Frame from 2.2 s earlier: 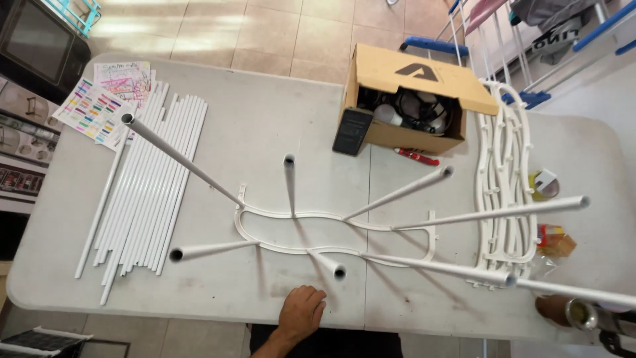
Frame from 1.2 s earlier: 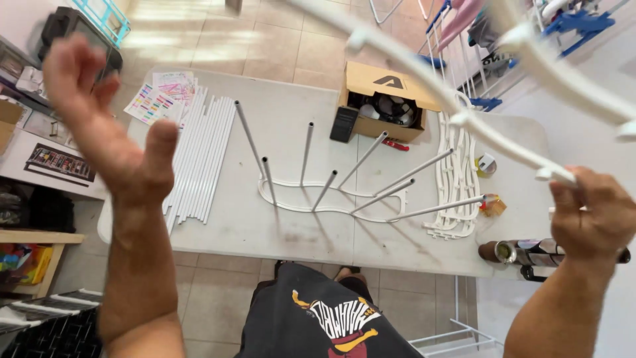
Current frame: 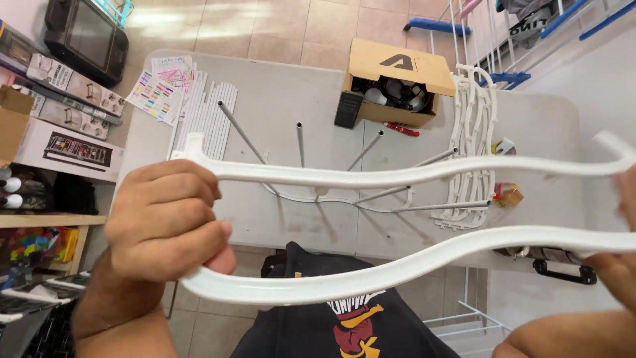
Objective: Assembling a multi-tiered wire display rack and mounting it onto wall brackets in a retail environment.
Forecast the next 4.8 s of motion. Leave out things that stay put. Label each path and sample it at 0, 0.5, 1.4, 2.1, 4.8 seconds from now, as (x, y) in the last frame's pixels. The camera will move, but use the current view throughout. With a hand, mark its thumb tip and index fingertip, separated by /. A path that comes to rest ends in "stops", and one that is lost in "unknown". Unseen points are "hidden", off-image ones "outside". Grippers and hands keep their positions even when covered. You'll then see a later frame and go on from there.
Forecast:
white wavy plastic side frame: (407, 214) (273, 217) (340, 144) (351, 144) (355, 132)
left hand: (237, 262)/(220, 232) (151, 251)/(150, 232) (212, 111)/(228, 97) (205, 125)/(212, 110) (174, 182)/(223, 117)

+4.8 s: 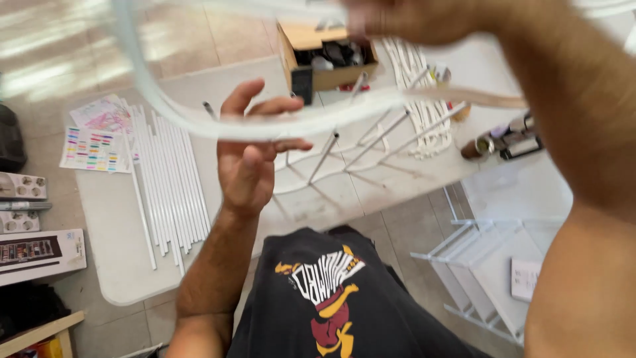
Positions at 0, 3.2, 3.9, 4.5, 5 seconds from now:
white wavy plastic side frame: (378, 65) (360, 167) (601, 150) (462, 84) (416, 94)
left hand: (259, 153)/(264, 88) (178, 204)/(185, 208) (441, 232)/(443, 223) (459, 148)/(450, 142) (431, 160)/(422, 152)
right hand: (348, 53)/(367, 57) (577, 161)/(568, 154) (548, 159)/(542, 137) (468, 106)/(457, 108) (428, 121)/(430, 122)

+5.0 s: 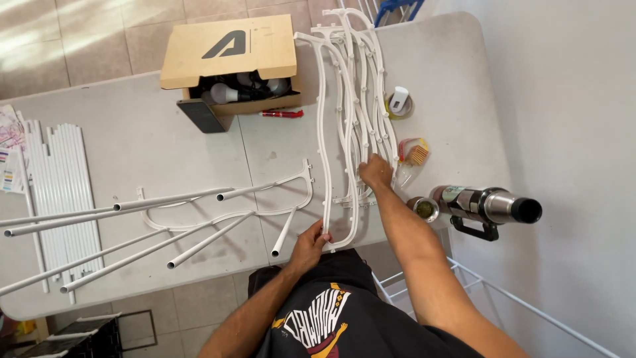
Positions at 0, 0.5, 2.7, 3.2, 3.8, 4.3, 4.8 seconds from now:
white wavy plastic side frame: (338, 139) (347, 132) (329, 173) stops
white wavy plastic side frame: (370, 94) (400, 68) (120, 226) (166, 206) (28, 282) outside outside
rack base frame with upright rods: (227, 207) (227, 207) (227, 207) (227, 207) (227, 207) (202, 228) (164, 244)
left hand: (327, 234)/(325, 218) (338, 216)/(336, 204) outside outside outside outside outside
right hand: (362, 165)/(368, 164) (390, 157)/(393, 154) unknown

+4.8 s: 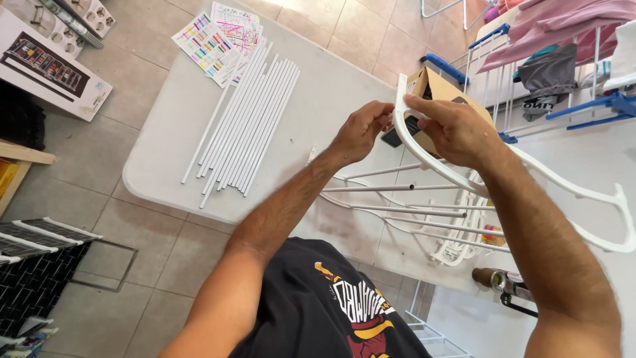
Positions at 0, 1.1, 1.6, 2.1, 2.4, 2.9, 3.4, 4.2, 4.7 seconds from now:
white wavy plastic side frame: (497, 169) (492, 185) (489, 193) (490, 193) (491, 192) (492, 197) (484, 198) (480, 191) (480, 193)
rack base frame with upright rods: (376, 202) (383, 197) (384, 196) (385, 198) (388, 195) (390, 196) (389, 196) (396, 194) (398, 198)
left hand: (388, 114)/(398, 113) (375, 156)/(379, 148) (399, 189)/(403, 189) (405, 184)/(405, 189) (410, 178)/(404, 194) (385, 168)/(407, 174) (444, 169)/(448, 170) (395, 222)/(410, 216) (454, 213)/(456, 215)
right hand: (425, 120)/(404, 100) (415, 191)/(418, 164) (411, 193)/(407, 175) (413, 194)/(409, 177) (409, 193)/(409, 176) (452, 181)/(455, 163) (444, 166)/(449, 155) (451, 221)/(467, 201) (452, 216)/(461, 200)

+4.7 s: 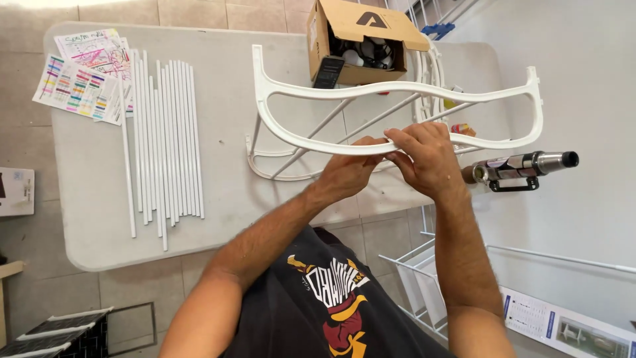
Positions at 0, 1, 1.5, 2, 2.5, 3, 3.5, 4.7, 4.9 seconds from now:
white wavy plastic side frame: (399, 117) (413, 116) (412, 110) (410, 112) (407, 114) (407, 109) (408, 112) (408, 110) (403, 109)
rack base frame with upright rods: (323, 162) (345, 148) (375, 148) (374, 147) (369, 150) (371, 147) (369, 150) (375, 151) (370, 149)
left hand: (382, 151)/(387, 151) (400, 145)/(397, 140) (431, 98)/(428, 90) (423, 95)/(428, 98) (426, 92)/(430, 100) (440, 75)/(439, 90) (405, 91)/(409, 77) (469, 138)/(465, 139) (471, 128)/(462, 147)
right hand: (384, 153)/(386, 133) (410, 161)/(411, 114) (447, 93)/(437, 77) (446, 95)/(435, 80) (446, 94)/(434, 79) (442, 93)/(436, 72) (476, 119)/(477, 99) (461, 137)/(457, 125) (462, 141)/(467, 120)

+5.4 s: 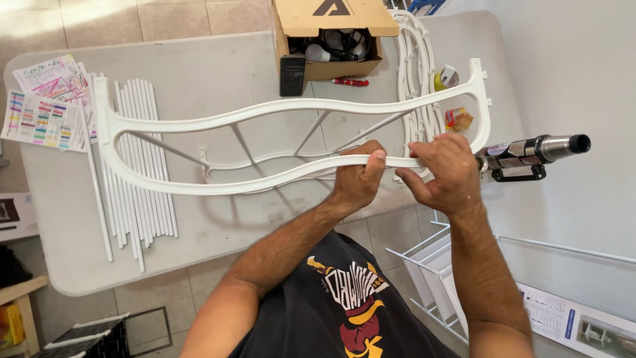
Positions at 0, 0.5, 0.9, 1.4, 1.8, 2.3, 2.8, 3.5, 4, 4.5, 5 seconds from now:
white wavy plastic side frame: (303, 134) (299, 134) (296, 137) (300, 133) (298, 133) (287, 134) (280, 131) (336, 134) (332, 131) (333, 130) (337, 130)
rack base frame with upright rods: (288, 169) (283, 164) (281, 165) (285, 165) (286, 164) (284, 166) (302, 184) (351, 194) (351, 194) (357, 194) (360, 195)
left hand: (381, 152)/(381, 165) (379, 168)/(375, 166) (373, 152)/(375, 154) (392, 125)/(398, 97) (423, 95)/(420, 115) (415, 96)/(415, 105) (368, 121)/(378, 108) (444, 168)/(448, 151) (444, 158)/(446, 151) (438, 156)/(442, 150) (445, 156)/(447, 152)
right hand: (397, 166)/(408, 146) (395, 166)/(398, 155) (394, 168)/(397, 157) (420, 110)/(418, 94) (415, 98)/(411, 99) (477, 121)/(483, 124) (441, 159)/(423, 146) (437, 155)/(412, 158) (428, 150)/(403, 149) (431, 150)/(406, 151) (444, 149)/(415, 154)

